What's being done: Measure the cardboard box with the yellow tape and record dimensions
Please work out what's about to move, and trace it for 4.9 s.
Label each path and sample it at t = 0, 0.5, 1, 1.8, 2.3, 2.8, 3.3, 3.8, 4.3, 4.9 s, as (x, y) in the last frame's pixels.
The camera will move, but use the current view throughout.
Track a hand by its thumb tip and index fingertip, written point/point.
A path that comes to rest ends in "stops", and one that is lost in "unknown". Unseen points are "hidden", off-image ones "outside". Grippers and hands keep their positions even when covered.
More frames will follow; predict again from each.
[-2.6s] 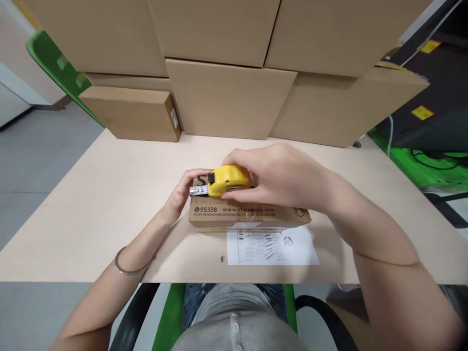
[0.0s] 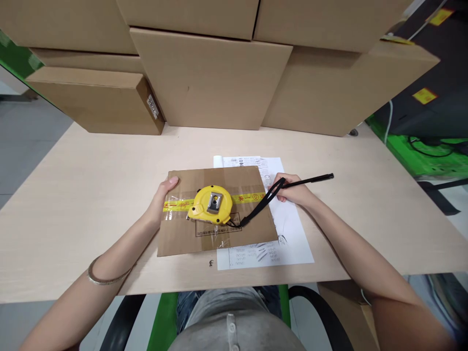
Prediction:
black pen: (306, 181) (306, 182) (307, 183) (307, 180) (310, 181) (309, 181) (310, 180) (309, 179) (274, 174) (268, 177)
left hand: (175, 176)/(190, 184) (178, 178)/(188, 186) (177, 179)/(187, 187) (178, 178)/(190, 185) (178, 178)/(189, 186) (178, 178)/(188, 186) (178, 178)/(189, 186) (179, 178)/(191, 185) (178, 176)/(189, 182) (157, 187)/(176, 180)
right hand: (269, 191)/(276, 189) (270, 192)/(277, 190) (270, 191)/(280, 190) (274, 191)/(280, 190) (274, 191)/(281, 190) (273, 191)/(281, 190) (275, 191)/(282, 190) (274, 190)/(283, 189) (272, 185)/(283, 193) (205, 237)/(212, 195)

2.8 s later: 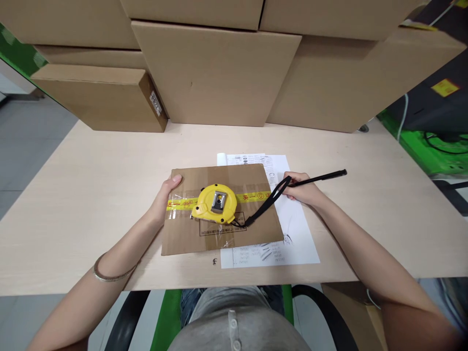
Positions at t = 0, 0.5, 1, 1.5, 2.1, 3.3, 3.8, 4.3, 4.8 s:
yellow tape measure: (216, 203) (216, 203) (216, 203) (216, 203) (216, 207) (303, 187) (303, 186) (292, 215) (278, 250)
black pen: (316, 179) (317, 178) (316, 177) (279, 172) (270, 178) stops
left hand: (181, 176)/(192, 185) (182, 176)/(192, 184) (182, 176)/(194, 183) (182, 174)/(193, 180) (160, 186)/(179, 179) (173, 200)/(184, 185) (172, 199)/(183, 185) (144, 189)/(181, 183) (238, 278)/(248, 242)
right hand: (278, 190)/(286, 188) (280, 189)/(288, 188) (279, 189)/(288, 188) (277, 183)/(288, 192) (209, 236)/(215, 194) (290, 203)/(291, 177) (288, 202)/(291, 173) unknown

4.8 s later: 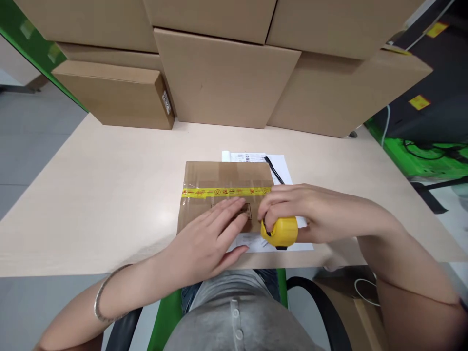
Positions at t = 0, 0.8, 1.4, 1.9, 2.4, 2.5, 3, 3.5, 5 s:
small cardboard box with yellow tape: (228, 197) (228, 197) (228, 197) (228, 197) (233, 190) (235, 187) (235, 194) (237, 200) (236, 199)
yellow tape measure: (279, 231) (259, 138) (256, 139) (274, 223) (303, 187) (332, 201) (364, 213) (183, 178) (188, 173)
left hand: (247, 251)/(256, 220) (243, 248)/(268, 229) (245, 247)/(268, 227) (240, 248)/(279, 243) (178, 161)/(206, 171) (163, 152)/(192, 149) (169, 192)/(176, 164) (156, 169)/(180, 175) (165, 220)/(177, 155)
right hand: (281, 229)/(272, 236) (263, 150)/(250, 142) (262, 148)/(248, 142) (289, 224)/(272, 218) (296, 193)/(288, 186) (319, 215)/(309, 196) (338, 232)/(335, 205) (182, 191)/(166, 179) (191, 182)/(168, 166)

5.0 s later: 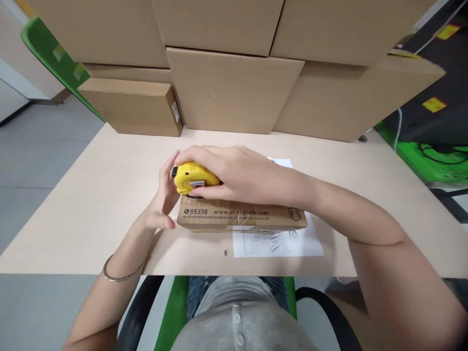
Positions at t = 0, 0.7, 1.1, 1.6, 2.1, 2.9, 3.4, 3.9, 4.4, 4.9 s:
yellow tape measure: (196, 178) (256, 203) (241, 210) (241, 203) stops
black pen: (277, 165) (277, 165) (277, 165) (285, 176) (312, 180) (313, 181) (315, 181) (315, 182) (313, 179) (316, 177)
left hand: (175, 223)/(186, 162) (204, 182)/(214, 184) (202, 178)/(212, 186) (199, 177)/(206, 183) (199, 177)/(203, 182) (199, 174)/(207, 179) (201, 174)/(208, 181) unknown
right hand: (199, 188)/(179, 173) (250, 211)/(248, 180) (244, 198)/(253, 185) (284, 183)/(294, 193) (279, 181)/(286, 186) (277, 189)/(288, 191) (278, 188)/(289, 190) (280, 187)/(290, 190) (280, 188)/(290, 190) (281, 183)/(291, 188)

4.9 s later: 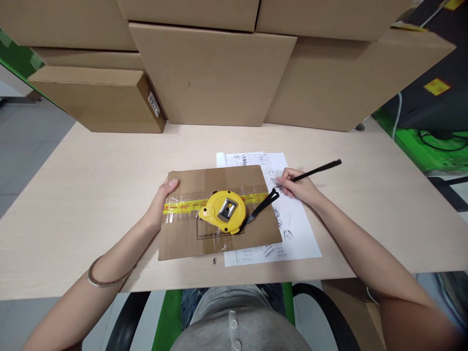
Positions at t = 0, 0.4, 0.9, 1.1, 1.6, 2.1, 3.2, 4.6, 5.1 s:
yellow tape measure: (224, 211) (224, 211) (224, 211) (224, 211) (224, 211) (224, 211) (200, 200) (288, 185) (166, 203)
black pen: (311, 174) (313, 178) (311, 177) (312, 177) (311, 176) (297, 161) hidden (267, 173) (267, 173)
left hand: (180, 178)/(190, 184) (181, 178)/(191, 182) (181, 178)/(190, 184) (180, 178)/(190, 184) (181, 178)/(190, 184) (181, 178)/(192, 180) (154, 188)/(182, 186) (172, 196)/(183, 187) (141, 187)/(177, 181)
right hand: (273, 181)/(285, 185) (273, 185)/(285, 187) (273, 186)/(286, 188) (273, 185)/(286, 188) (274, 185)/(285, 187) (274, 179)/(291, 190) (194, 220)/(186, 189) (279, 201)/(273, 174) (183, 204)/(156, 201)

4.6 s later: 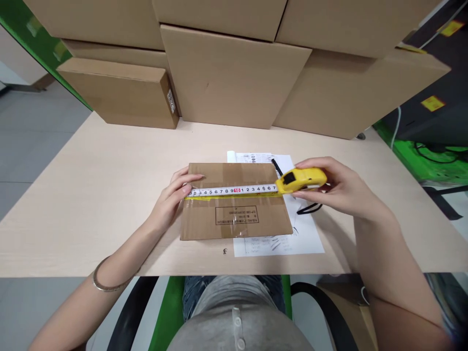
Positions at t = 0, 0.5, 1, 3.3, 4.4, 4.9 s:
small cardboard box with yellow tape: (235, 201) (235, 201) (235, 201) (235, 199) (241, 189) (240, 192)
yellow tape measure: (302, 179) (194, 187) (290, 235) (296, 181) (304, 170) (208, 165)
left hand: (192, 185)/(200, 178) (164, 174)/(195, 173) (254, 261)/(258, 207) (183, 171)/(202, 176) (148, 158)/(190, 153) (161, 155)/(191, 160)
right hand: (292, 195)/(288, 170) (208, 191)/(185, 185) (304, 241)/(287, 239) (294, 181)/(292, 182) (300, 197)/(304, 158) (212, 175)/(199, 162)

